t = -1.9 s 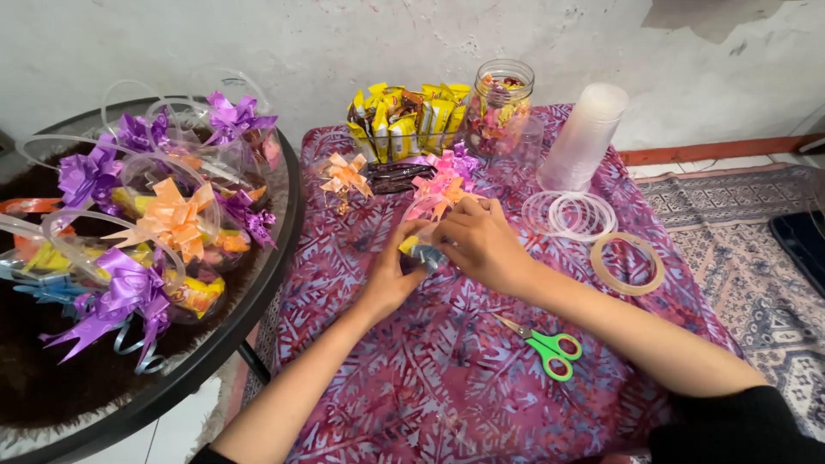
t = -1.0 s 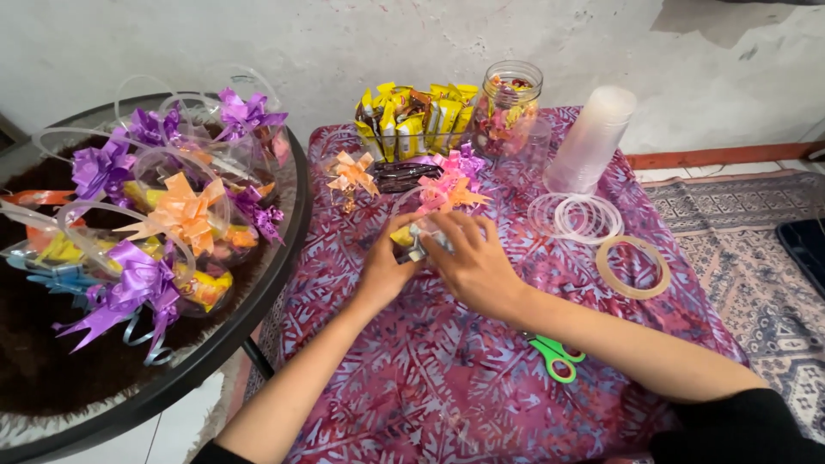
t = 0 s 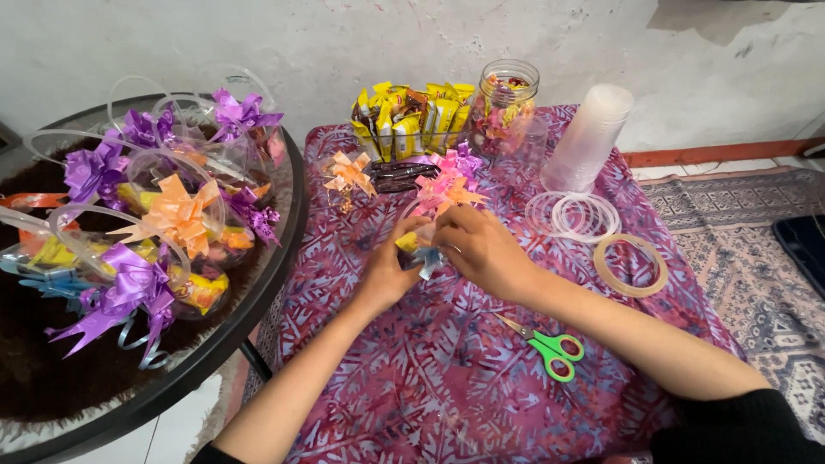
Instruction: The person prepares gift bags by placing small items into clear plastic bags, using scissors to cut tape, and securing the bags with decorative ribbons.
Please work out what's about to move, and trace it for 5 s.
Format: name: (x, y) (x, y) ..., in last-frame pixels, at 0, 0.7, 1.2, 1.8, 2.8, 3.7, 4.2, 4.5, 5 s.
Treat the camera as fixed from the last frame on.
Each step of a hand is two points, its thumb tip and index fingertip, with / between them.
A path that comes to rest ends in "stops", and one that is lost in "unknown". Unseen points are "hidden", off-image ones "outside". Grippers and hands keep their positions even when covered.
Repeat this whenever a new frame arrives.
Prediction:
snack-filled clear gift cup with light blue bow: (419, 247) (414, 239) (412, 237) (357, 209) (334, 198) stops
clear plastic cup: hidden hidden hidden hidden hidden hidden (605, 117) (606, 117) (624, 97)
left hand: (433, 266)/(431, 216) (434, 259)/(418, 214) (431, 259)/(415, 213) (364, 221)/(343, 195) (340, 209)/(302, 188) (525, 265)/(501, 203) (584, 189)/(563, 138) (607, 171)/(566, 118) (602, 168)/(566, 117)
right hand: (442, 249)/(441, 247) (432, 256)/(424, 244) (434, 266)/(416, 249) (417, 446)/(402, 419) (420, 459)/(403, 420) (629, 67)/(618, 57) (598, 108)/(606, 70) (597, 111)/(612, 79) (614, 86)/(642, 61)

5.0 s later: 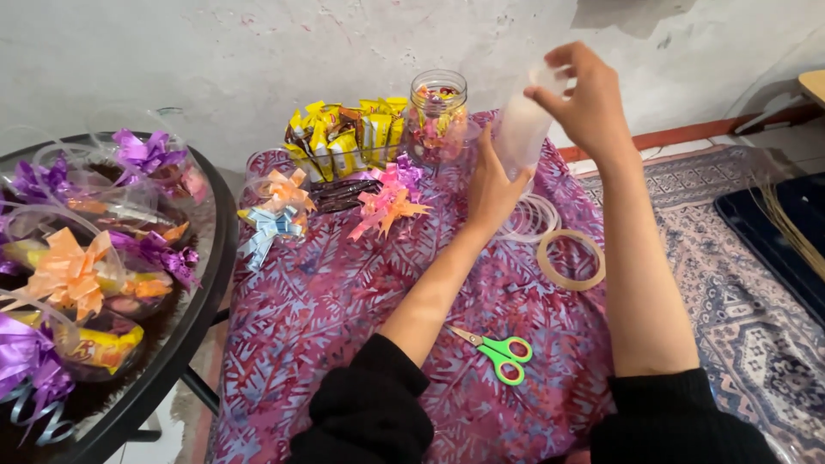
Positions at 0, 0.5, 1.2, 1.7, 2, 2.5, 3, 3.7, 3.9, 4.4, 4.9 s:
green-handled scissors: (494, 349) (494, 349) (494, 349) (494, 349) (494, 349) (487, 351) (476, 349) (469, 324) (464, 328) stops
clear plastic cup: (536, 101) (569, 45) (429, 193) (395, 283) (386, 296) (385, 284) (385, 286) (375, 291) (383, 297) (388, 301) (389, 302)
left hand: (531, 169)/(491, 123) (544, 149)/(489, 109) (449, 243)/(370, 168) (427, 306)/(379, 254) (416, 322)/(362, 253) (399, 308)/(356, 237) (401, 317)/(376, 251) (389, 315)/(365, 251) (395, 323)/(372, 256) (398, 332)/(375, 265) (401, 334)/(378, 268)
right hand: (525, 91)/(548, 64) (592, 28)/(612, 3) (472, 180)/(430, 158) (437, 191)/(407, 180) (417, 296)/(415, 294) (504, 366)/(493, 352) (497, 369)/(464, 332) (468, 350)/(452, 309) (462, 352)/(449, 308) stops

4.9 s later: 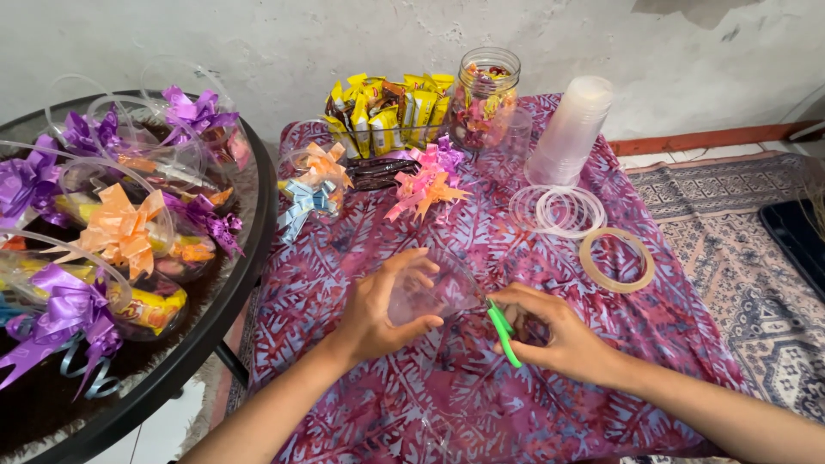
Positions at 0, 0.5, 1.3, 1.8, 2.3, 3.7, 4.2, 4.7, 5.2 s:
left hand: (442, 322)/(423, 252) (442, 323)/(422, 252) (450, 334)/(436, 263) (447, 330)/(426, 258) (450, 334)/(427, 261) (446, 331)/(434, 263) (443, 329)/(429, 261) (446, 328)/(437, 260) (440, 328)/(437, 260)

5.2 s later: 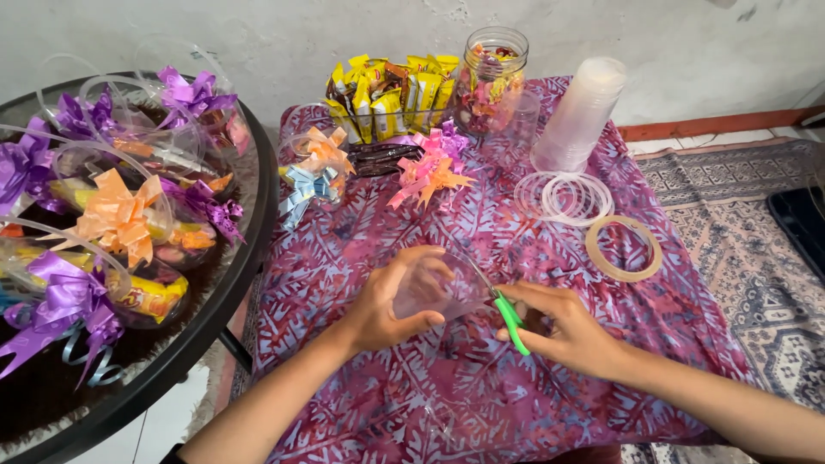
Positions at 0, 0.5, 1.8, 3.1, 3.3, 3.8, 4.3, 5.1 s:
clear plastic cup: (438, 284) (440, 293) (443, 304) (448, 324) (448, 325) (448, 332) stops
left hand: (445, 318)/(442, 249) (448, 325)/(448, 257) (445, 332)/(456, 264) (444, 349)/(469, 284) (443, 349)/(468, 286) (447, 354)/(474, 293) (444, 354)/(473, 298) (442, 360)/(476, 313)
right hand: (500, 335)/(491, 293) (499, 339)/(491, 296) (500, 341)/(491, 299) (499, 349)/(487, 307) stops

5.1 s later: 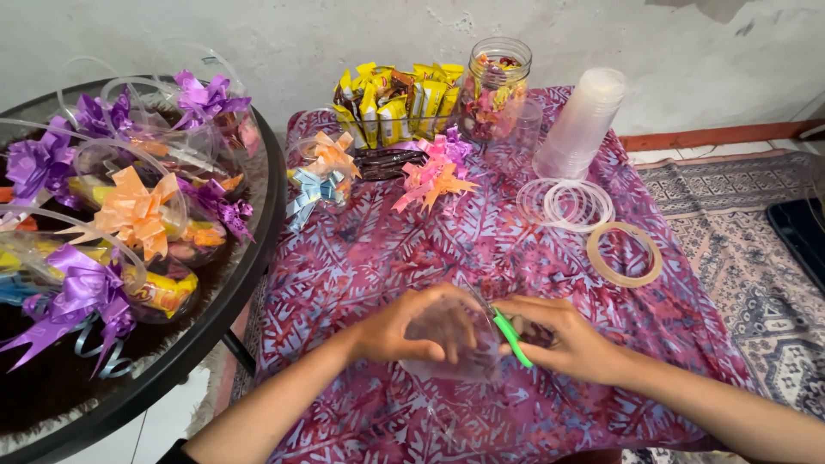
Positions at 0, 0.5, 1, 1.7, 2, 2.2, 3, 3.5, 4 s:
green-handled scissors: (504, 327) (507, 339) (494, 414) (475, 363) (484, 412) (491, 433) (520, 305) stops
clear plastic cup: (450, 338) (408, 255) (417, 263) (424, 266) (425, 265) (434, 269) (432, 274) (438, 278) (439, 281)
left hand: (446, 359)/(480, 314) (400, 259)/(411, 212) (419, 272)/(421, 232) (427, 280)/(431, 236) (431, 287)/(424, 224) (419, 268)/(426, 218) (436, 295)/(438, 238) (435, 296)/(440, 245) (442, 304)/(452, 249)
right hand: (503, 354)/(488, 306) (497, 368)/(486, 310) (499, 435)/(461, 391) (484, 391)/(458, 340) (496, 439)/(449, 389) (510, 457)/(452, 413) (507, 334)/(498, 279) (505, 336)/(496, 286) (506, 335)/(498, 290)

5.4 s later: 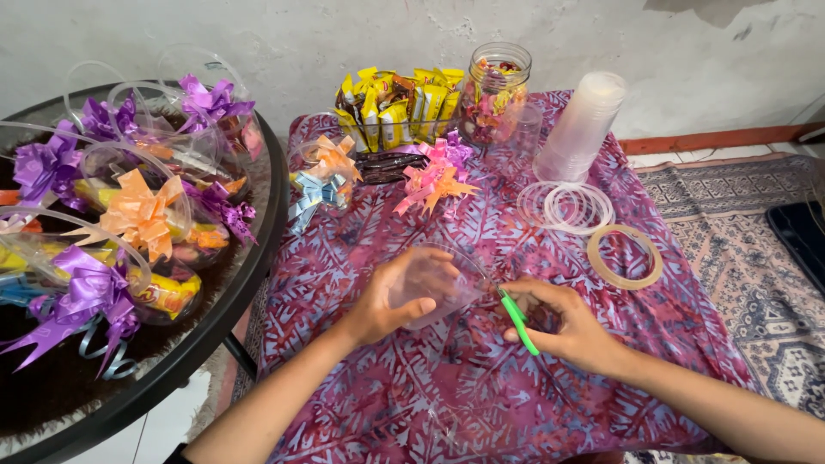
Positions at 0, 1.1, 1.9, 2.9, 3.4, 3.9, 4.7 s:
clear plastic cup: (437, 285) (438, 288) (445, 301) (448, 312) (449, 317) (448, 319) (451, 327)
left hand: (440, 304)/(452, 258) (431, 303)/(450, 261) (440, 318)/(462, 276) (440, 327)/(467, 291) (444, 331)/(471, 296) (441, 331)/(471, 297) (443, 336)/(479, 309)

